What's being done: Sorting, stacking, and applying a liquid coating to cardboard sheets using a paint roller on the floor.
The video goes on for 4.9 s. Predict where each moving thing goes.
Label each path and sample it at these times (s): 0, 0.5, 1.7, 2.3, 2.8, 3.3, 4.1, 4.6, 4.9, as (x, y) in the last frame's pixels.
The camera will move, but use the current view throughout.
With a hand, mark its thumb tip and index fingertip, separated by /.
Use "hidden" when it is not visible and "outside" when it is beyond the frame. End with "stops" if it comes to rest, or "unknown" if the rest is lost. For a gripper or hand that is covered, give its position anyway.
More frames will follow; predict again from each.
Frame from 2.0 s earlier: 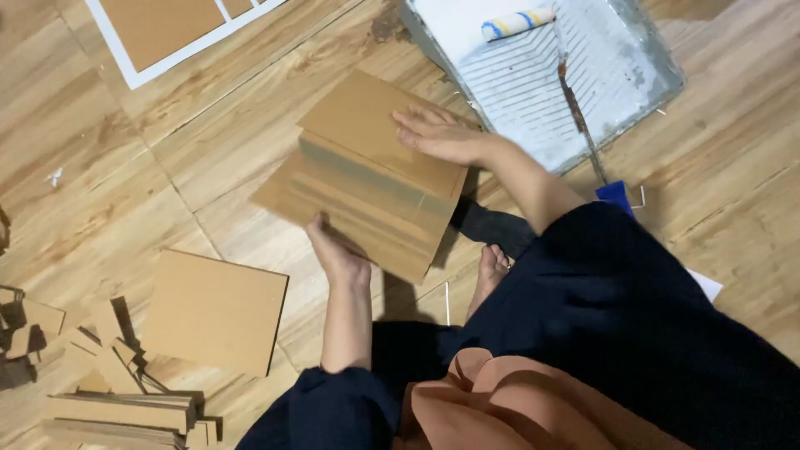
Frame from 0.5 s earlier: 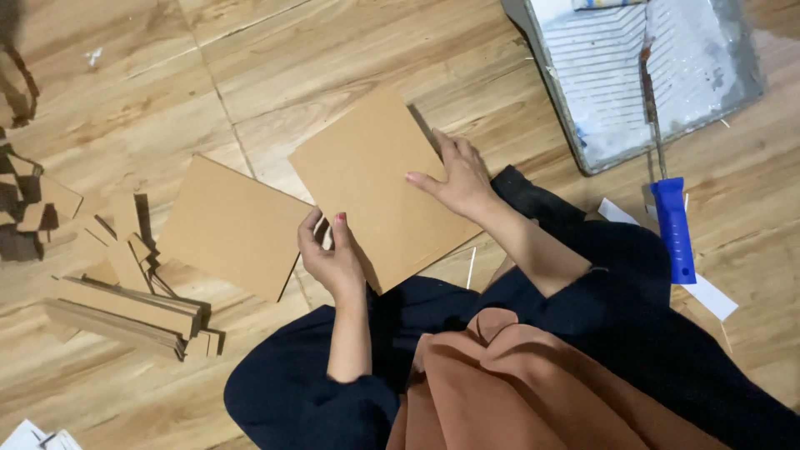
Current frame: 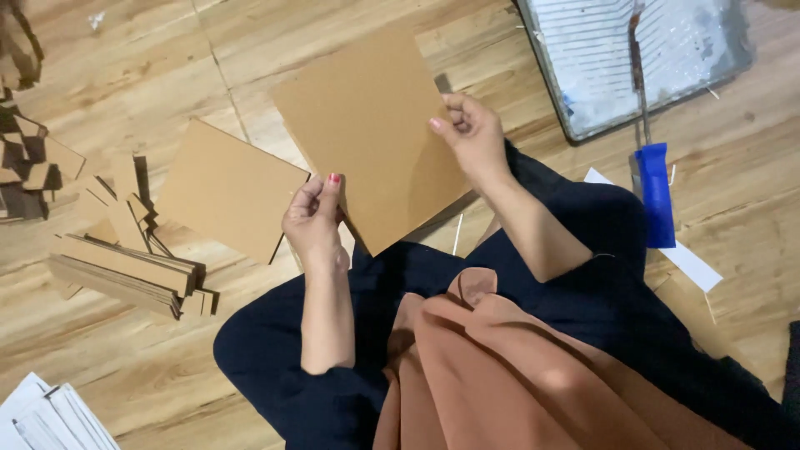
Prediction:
thin bundle of cardboard sheets: (372, 140) (414, 140) (325, 129) (185, 198) (214, 201) stops
bundle of cardboard sheets: hidden hidden hidden hidden (355, 162) (375, 136) (361, 132) (365, 135) (360, 143)
left hand: (335, 177)/(329, 178) (339, 215)/(332, 213) (377, 196)/(328, 156) (183, 241)/(128, 254) (340, 213)/(319, 202) (403, 144)/(380, 145) (315, 200)/(323, 190) (292, 208)/(311, 196) (304, 210)/(266, 188)
right hand: (424, 121)/(434, 94) (526, 134)/(530, 131) (393, 186)/(412, 162) (409, 167)/(422, 115) (408, 173)/(417, 143) (409, 162)/(384, 129) (437, 134)/(441, 118) (462, 109)/(443, 113) (446, 121)/(428, 83)

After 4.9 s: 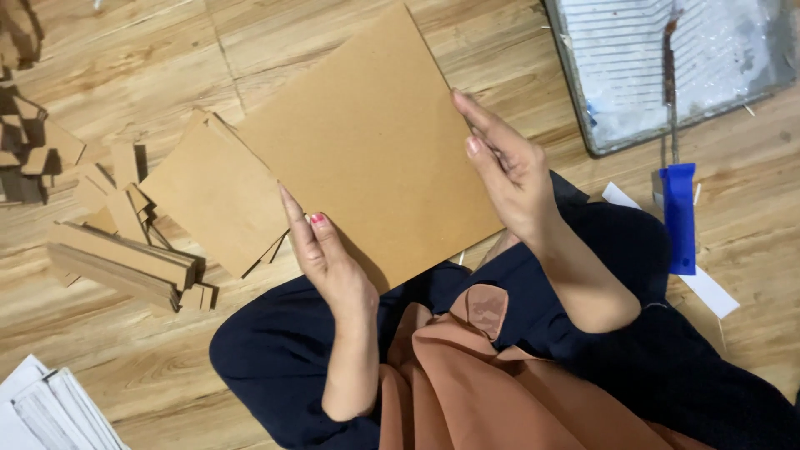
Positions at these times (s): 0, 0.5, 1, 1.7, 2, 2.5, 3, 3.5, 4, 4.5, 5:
bundle of cardboard sheets: (375, 150) (387, 166) (372, 167) (378, 164) (392, 174) (400, 191) (209, 191) stops
bundle of cardboard sheets: hidden hidden hidden hidden hidden hidden hidden (384, 152) (390, 153) (431, 142) (400, 159)
left hand: (312, 219)/(274, 194) (354, 216)/(319, 194) (323, 214)/(307, 202) (318, 210)/(313, 211) (392, 258)/(381, 257) (384, 250)/(384, 239) (205, 265)/(150, 269) (370, 216)/(354, 209) (387, 211)/(387, 191) (365, 196)/(363, 187) (307, 235)/(339, 210)
right hand: (472, 137)/(455, 95) (442, 170)/(447, 134) (439, 151)/(455, 117) (454, 138)/(466, 126) (450, 192)/(468, 162) (460, 195)/(467, 183) (388, 150)/(405, 122) (445, 168)/(455, 146) (407, 190)/(408, 147) (518, 169)/(503, 154) (519, 157)/(485, 155)

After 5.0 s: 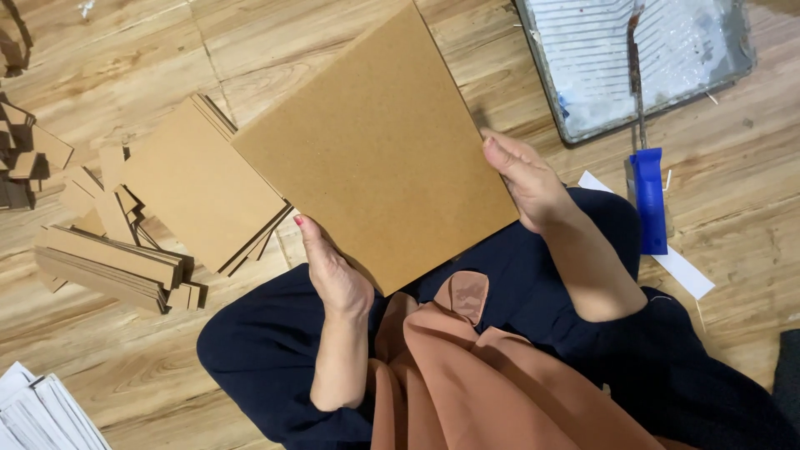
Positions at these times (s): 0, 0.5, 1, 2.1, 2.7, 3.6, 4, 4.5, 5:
bundle of cardboard sheets: (378, 150) (316, 176) (201, 183) (201, 183) (201, 183) hidden hidden hidden hidden
bundle of cardboard sheets: hidden hidden (355, 152) (427, 152) (371, 147) (193, 188) stops
bundle of stained cardboard sheets: hidden hidden hidden hidden hidden (370, 154) (367, 157) (364, 165) (437, 116)
left hand: (288, 222)/(318, 198) (231, 234)/(253, 211) (216, 226)/(209, 214) (406, 187)/(361, 171) (290, 219)/(280, 198) (190, 224)/(223, 214) (362, 210)/(339, 202) (360, 206)/(342, 202) (468, 162)/(430, 143)
right hand: (485, 139)/(454, 138) (376, 185)/(380, 125) (348, 126)/(352, 98) (438, 160)/(435, 140) (477, 136)/(450, 125) (429, 152)/(445, 131) (420, 168)/(434, 150) (401, 177)/(429, 153) (465, 136)/(459, 118)

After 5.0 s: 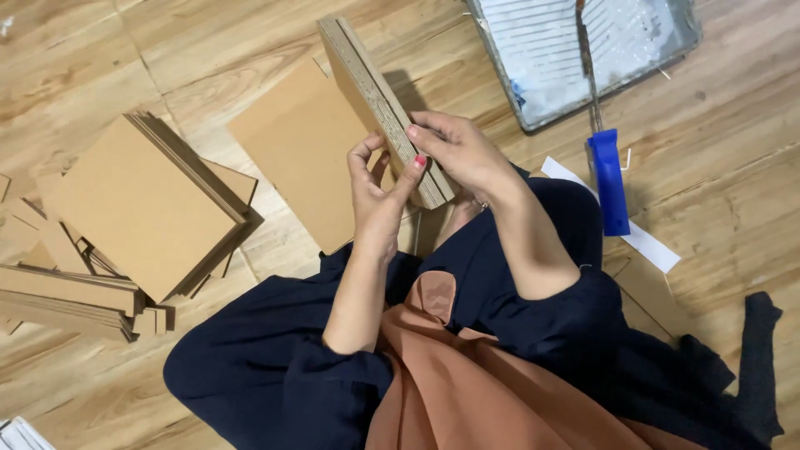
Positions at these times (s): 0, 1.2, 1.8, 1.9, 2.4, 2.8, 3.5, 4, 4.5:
thick stack of cardboard sheets: (306, 150) (306, 150) (306, 150) (306, 150) (306, 150) (306, 150) (306, 150) (306, 150) (292, 189)
bundle of stained cardboard sheets: (385, 112) (345, 111) (314, 135) (309, 135) (310, 169) (321, 179) (293, 189) (145, 221) (203, 256)
left hand: (420, 157)/(381, 140) (303, 176)/(284, 153) (291, 195)/(275, 175) (287, 195)/(271, 174) (297, 212)/(252, 195) (305, 219)/(281, 211) (255, 231)/(250, 233) (118, 254)/(88, 267) (353, 255)/(325, 255)
right hand: (415, 130)/(409, 111) (449, 102)/(437, 77) (422, 113)/(412, 98) (414, 116)/(410, 71) (382, 153)/(378, 113) (380, 153)/(386, 130) (380, 143)/(383, 131) (296, 211)/(282, 167) (400, 203)/(414, 168)

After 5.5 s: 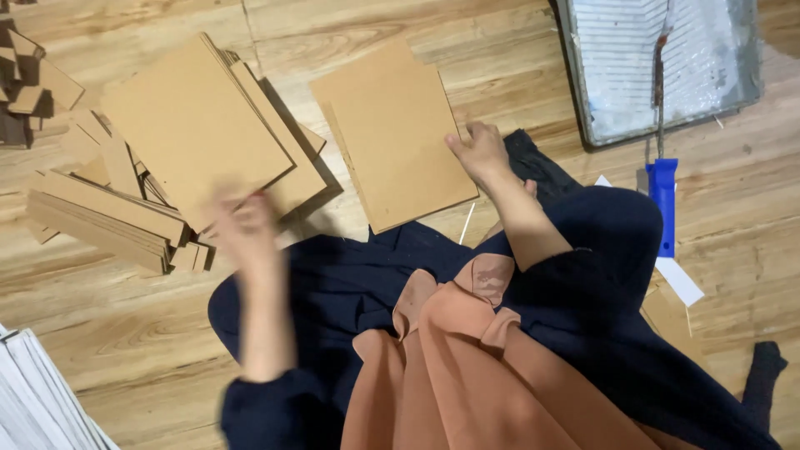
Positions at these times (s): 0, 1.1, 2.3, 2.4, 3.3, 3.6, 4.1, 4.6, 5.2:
thick stack of cardboard sheets: (395, 138) (418, 130) (399, 127) stops
cardboard sheet: hidden hidden (403, 126) (402, 124) (404, 114) (400, 85) (405, 89) (347, 100) (212, 119)
left hand: (264, 198)/(220, 189) (402, 157)/(353, 116) (380, 165)/(342, 138) (382, 173)/(347, 144) (369, 165)/(346, 157) (341, 148)/(342, 148) (333, 148)/(329, 148) (325, 170)/(323, 161) (385, 173)/(348, 162)
right hand: (445, 136)/(462, 127) (435, 145)/(458, 76) (444, 142)/(453, 119) (441, 148)/(454, 118) (452, 124)/(460, 112) (472, 95)/(471, 87) (481, 96)/(482, 89) (421, 152)/(397, 138) (445, 134)/(453, 124)

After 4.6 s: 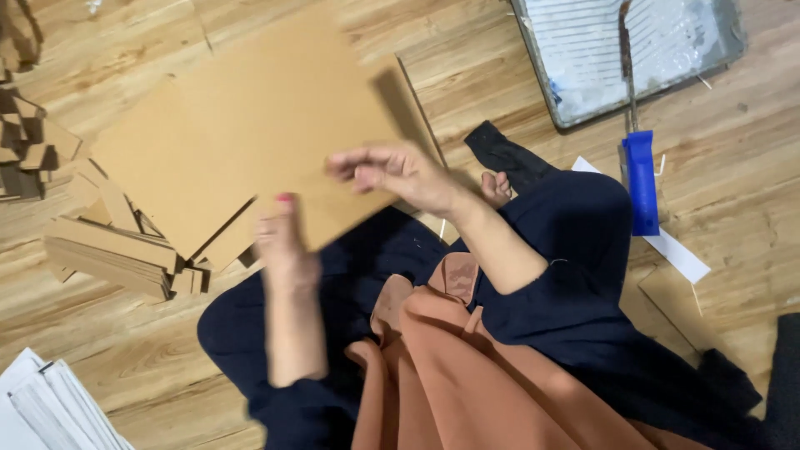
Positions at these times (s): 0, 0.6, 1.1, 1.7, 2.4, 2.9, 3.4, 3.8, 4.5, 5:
thick stack of cardboard sheets: (400, 112) (366, 133) (364, 135) (377, 135) (289, 149) (271, 156) (282, 161) (278, 159) stops
cardboard sheet: (281, 125) (165, 159) stops
cardboard sheet: hidden hidden hidden hidden hidden (305, 136) (371, 132) (376, 130) (384, 115) (335, 135)
left hand: (281, 191)/(282, 183) (357, 184)/(323, 177) (370, 184)/(335, 181) (355, 171)/(337, 183) (299, 161)/(285, 154) (300, 167)/(280, 157) (286, 179)/(265, 167) (283, 178)/(263, 167) (271, 186)/(261, 180) (312, 176)/(285, 158)
right hand: (356, 166)/(334, 155) (416, 137)/(424, 126) (414, 142)/(433, 125) (408, 138)/(423, 118) (313, 215)/(323, 168) (321, 205)/(325, 165) (409, 149)/(409, 146) (432, 134)/(425, 123) (457, 114)/(449, 106) (347, 153)/(345, 121)

